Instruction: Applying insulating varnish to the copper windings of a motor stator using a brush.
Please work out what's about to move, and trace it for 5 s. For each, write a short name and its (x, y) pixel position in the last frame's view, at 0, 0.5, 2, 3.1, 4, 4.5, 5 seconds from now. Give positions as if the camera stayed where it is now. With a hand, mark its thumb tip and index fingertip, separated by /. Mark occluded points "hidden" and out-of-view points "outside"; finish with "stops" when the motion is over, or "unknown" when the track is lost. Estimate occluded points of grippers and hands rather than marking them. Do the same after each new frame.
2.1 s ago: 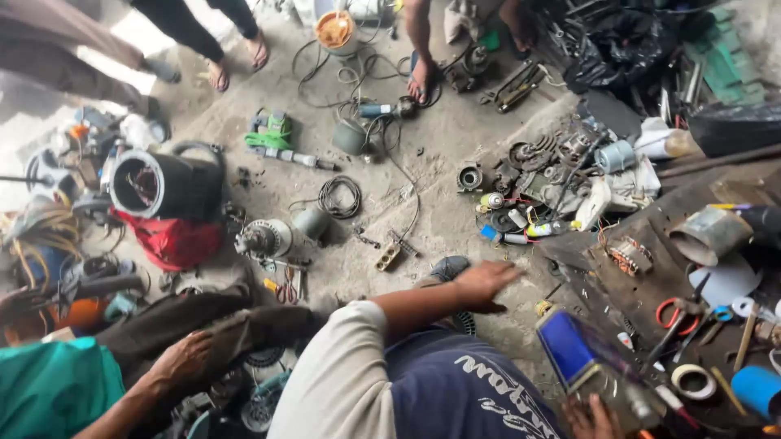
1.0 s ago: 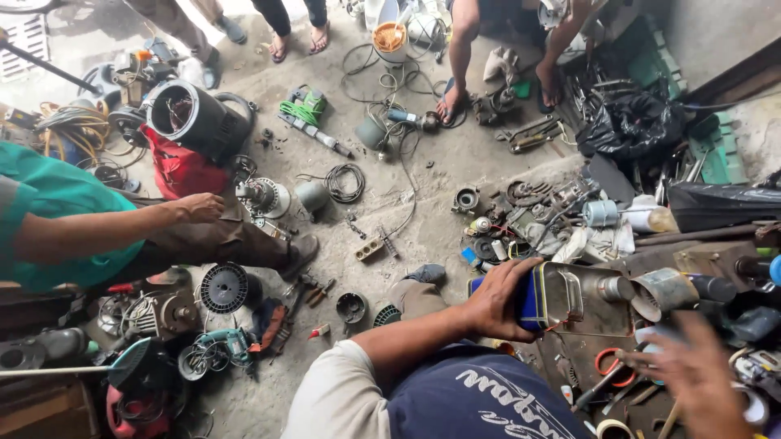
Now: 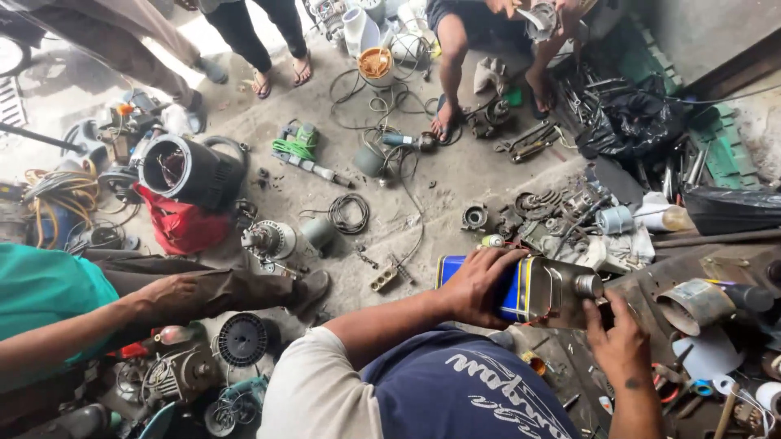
blue rectangular metal can: (522, 290) (520, 300) (515, 310) (542, 209) (550, 230) (540, 248) (535, 249)
round silver screw cap: (588, 285) (592, 299) (582, 337) (512, 379) hidden hidden hidden
small open tin of varnish: (533, 365) (533, 365) (533, 365) (533, 365) (533, 365) (589, 332) (610, 317)
left hand: (504, 320)/(524, 248) (500, 330)/(524, 259) (493, 333)/(540, 275) (517, 241)/(518, 180) (525, 243)/(536, 204) (517, 264)/(531, 226) (512, 267)/(526, 227)
right hand: (588, 307)/(606, 292) (575, 298)/(597, 295) (580, 349)/(596, 330) (505, 378)/(515, 375) unknown

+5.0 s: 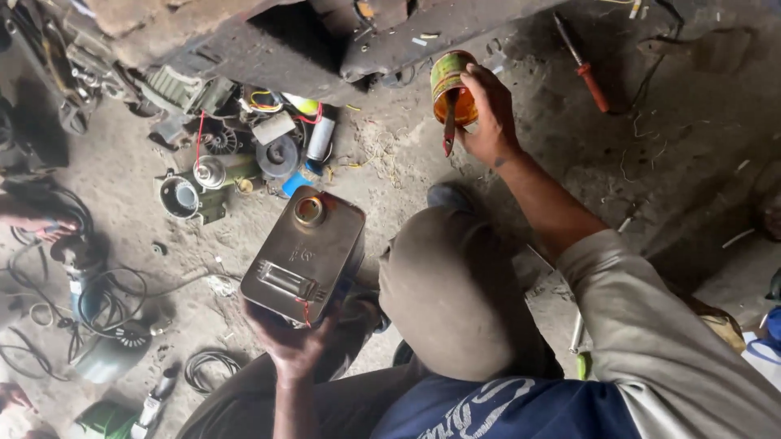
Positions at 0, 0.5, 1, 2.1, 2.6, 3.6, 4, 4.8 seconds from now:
blue rectangular metal can: (305, 259) (306, 273) (270, 293) (297, 268) (363, 226) (400, 188) (402, 185) (415, 179)
small open tin of varnish: (454, 90) (444, 133) stops
wooden-handled paintbrush: (449, 126) (443, 140) (438, 137) (438, 137) (448, 136) (473, 134) stops
left hand: (334, 313)/(254, 284) (335, 322)/(244, 301) (307, 337)/(220, 328) (330, 318)/(246, 284) (374, 274)/(311, 217) (409, 224)/(387, 143) (413, 220)/(396, 140) (411, 222)/(383, 151)
right hand: (450, 119)/(464, 77) (457, 155)/(456, 107) (253, 59)/(261, 46) unknown

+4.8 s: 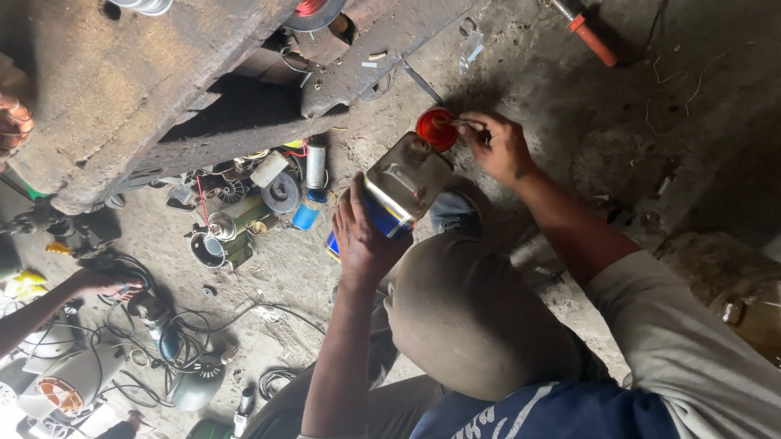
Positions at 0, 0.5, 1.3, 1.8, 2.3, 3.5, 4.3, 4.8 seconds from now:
blue rectangular metal can: (398, 189) (373, 224) (360, 222) (363, 227) (360, 229) (353, 227) (334, 233) (310, 229)
round silver screw cap: hidden hidden (340, 216) (355, 211) (359, 200) (341, 210) (332, 232) (319, 250)
wooden-handled paintbrush: (459, 123) (386, 192) hidden hidden hidden (452, 118) (429, 128) (429, 124)
left hand: (407, 231)/(357, 172) (379, 261)/(322, 234) (379, 261)/(317, 227) (381, 263)/(321, 224) (378, 260)/(318, 225) (359, 263)/(308, 227) (328, 268)/(285, 221) (285, 255)/(264, 209)
right hand: (462, 126)/(460, 117) (358, 98)/(352, 81) (373, 196)/(344, 191) (382, 195)/(357, 191) (382, 189)/(368, 168) (461, 120)/(459, 112) (447, 123)/(441, 117) (445, 119)/(441, 111)

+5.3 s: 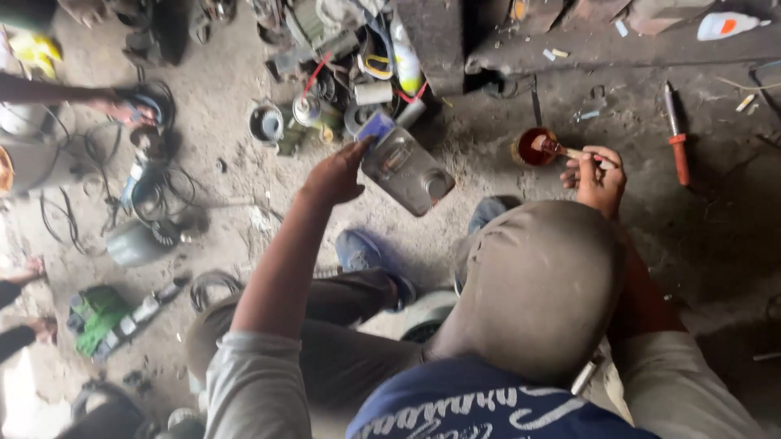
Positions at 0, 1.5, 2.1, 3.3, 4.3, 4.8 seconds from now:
wooden-handled paintbrush: (567, 151) (578, 110) (378, 232) (409, 184) (479, 199) (531, 143)
motor stator with copper windings: hidden outside (351, 248) (347, 266) (317, 253) (332, 267)
left hand: (358, 185)/(367, 129) (294, 76)/outside (372, 278)/(310, 232) (370, 299)/(312, 245) (339, 296)/(289, 235) (359, 304)/(290, 248)
right hand: (591, 147)/(590, 144) (622, 118)/(615, 113) (395, 226)/(381, 219) (423, 181)/(412, 174) (489, 207)/(477, 200) (547, 146)/(538, 132)

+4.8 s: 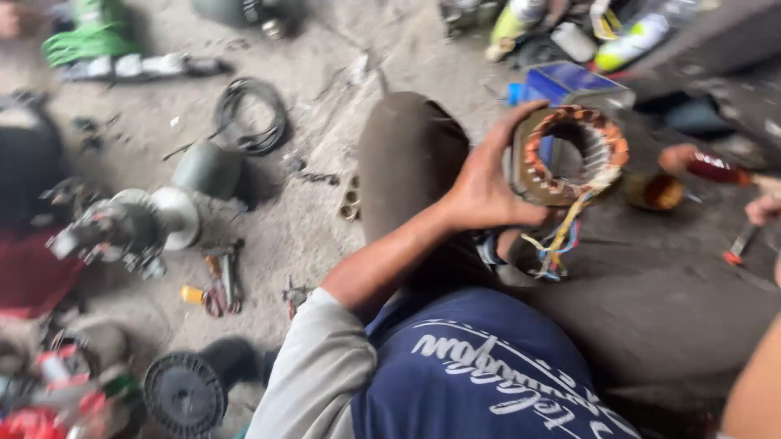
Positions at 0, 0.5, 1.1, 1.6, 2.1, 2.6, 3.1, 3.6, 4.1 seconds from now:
wooden-handled paintbrush: (732, 174) (673, 175) (770, 207) (657, 190) (666, 186) (691, 195) (735, 193) (720, 174) (703, 168)
motor stator with copper windings: (569, 155) (572, 204) (565, 194) (540, 143) (547, 154) (557, 181) (557, 184) (563, 196) (553, 175)
left hand: (548, 209)/(541, 102) (550, 247)/(556, 151) (550, 237)/(549, 140) (509, 155)/(543, 127) (521, 182)/(536, 155) (544, 237)/(543, 142) (540, 238)/(547, 144) (546, 250)/(551, 148) (543, 226)/(534, 132)
right hand: (751, 187)/(749, 170) (699, 189)/(698, 168) outside (673, 205)/(658, 189) (678, 202)/(668, 185) (739, 206)/(721, 186) outside/(769, 181) (743, 181)/(736, 161) (718, 181)/(706, 160)

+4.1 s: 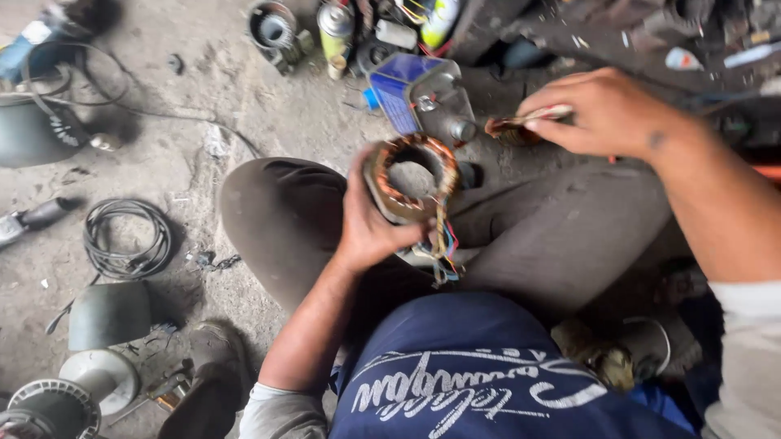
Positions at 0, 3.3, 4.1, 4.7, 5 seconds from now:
small open tin of varnish: (522, 130) (522, 130) (522, 130) (507, 93) (486, 55)
wooden-handled paintbrush: (527, 119) hidden outside stops
motor stator with copper windings: (412, 178) (466, 79) (362, 66) (324, 122) (324, 127)
left hand: (427, 225)/(377, 146) (417, 73)/(455, 52) (345, 52)/(349, 46) (299, 106)/(305, 92) (277, 108)/(282, 96)
right hand: (542, 126)/(527, 112) (700, 265)/(713, 235) (479, 70)/(475, 55) (495, 111)/(528, 77) (479, 83)/(506, 42)

